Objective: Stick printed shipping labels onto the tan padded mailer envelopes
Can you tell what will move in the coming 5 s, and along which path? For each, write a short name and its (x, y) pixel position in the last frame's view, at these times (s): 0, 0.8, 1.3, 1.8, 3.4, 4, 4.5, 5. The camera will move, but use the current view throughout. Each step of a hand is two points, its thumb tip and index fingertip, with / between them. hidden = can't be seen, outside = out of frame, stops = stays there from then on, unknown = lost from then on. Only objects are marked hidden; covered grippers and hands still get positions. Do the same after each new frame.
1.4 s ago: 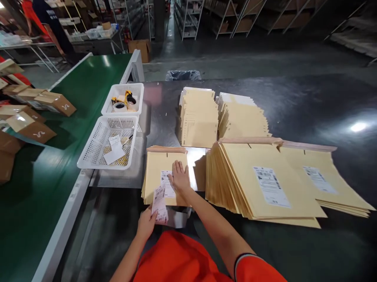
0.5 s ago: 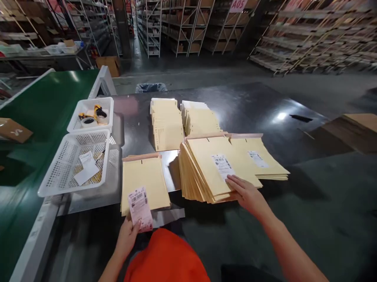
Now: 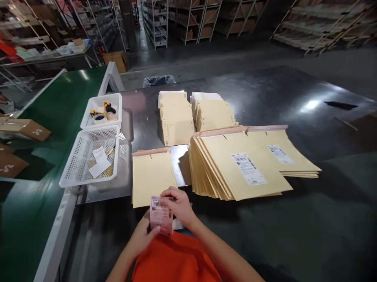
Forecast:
strip of shipping labels: (161, 215) (158, 222) (139, 205) (126, 217) (157, 210) (156, 226) (146, 209) (154, 221)
tan padded mailer: (153, 178) (153, 178) (153, 178) hidden (239, 163) stops
tan padded mailer: hidden hidden hidden hidden (153, 174) (153, 174) (153, 174) (169, 146)
white shipping label: (161, 214) (155, 185) (153, 184) hidden (245, 168) stops
white shipping label: hidden hidden hidden hidden (155, 208) (156, 186) (154, 182) (191, 175)
left hand: (159, 224)/(160, 210) (155, 232)/(157, 229) (138, 206)/(142, 206) (124, 218)/(127, 218) (151, 195)/(150, 201) (155, 241)/(157, 237) (144, 206)/(145, 205) (145, 213)/(149, 204)
right hand: (159, 200)/(158, 200) (152, 174)/(152, 168) (150, 202)/(147, 184) unknown

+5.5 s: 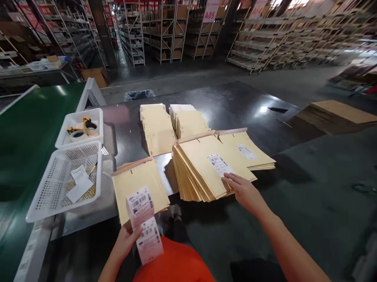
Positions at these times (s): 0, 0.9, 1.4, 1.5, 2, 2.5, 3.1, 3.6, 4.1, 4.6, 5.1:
strip of shipping labels: (145, 224) (149, 232) (145, 239) (136, 230) (124, 223) (138, 217) (155, 222) (149, 228) (145, 231) (142, 234) (145, 239)
tan padded mailer: (138, 186) (138, 186) (138, 186) (138, 186) (138, 186) (196, 155) (222, 165) stops
white shipping label: (140, 207) (145, 218) (141, 198) (140, 198) (141, 199) (206, 152) (228, 168) stops
white shipping label: hidden hidden hidden hidden hidden hidden (154, 220) (149, 227) (142, 195) (141, 197) (139, 193)
left hand: (142, 225)/(145, 219) (138, 213)/(139, 222) (148, 250)/(151, 246) (138, 239)/(140, 233) (127, 232)/(130, 228) (137, 223)/(140, 215) (153, 235)/(159, 228) (140, 212)/(140, 222) unknown
right hand: (236, 185)/(221, 179) (140, 196)/(140, 199) (138, 190)/(136, 183) (136, 197)/(133, 186) (141, 224)/(132, 207) (225, 170)/(218, 160) (163, 196)/(160, 189) (143, 206)/(143, 208) (140, 183)/(140, 179) (138, 199)/(138, 184) (141, 200)/(136, 200)

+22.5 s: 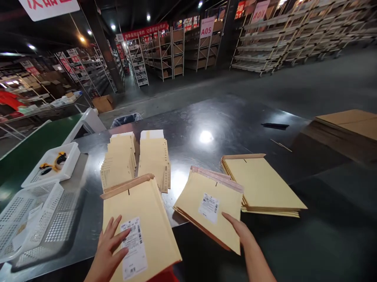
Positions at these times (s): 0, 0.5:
bundle of labeled mailers: (210, 208) (210, 187)
right hand: (220, 211)/(220, 211) (218, 188)/(222, 177)

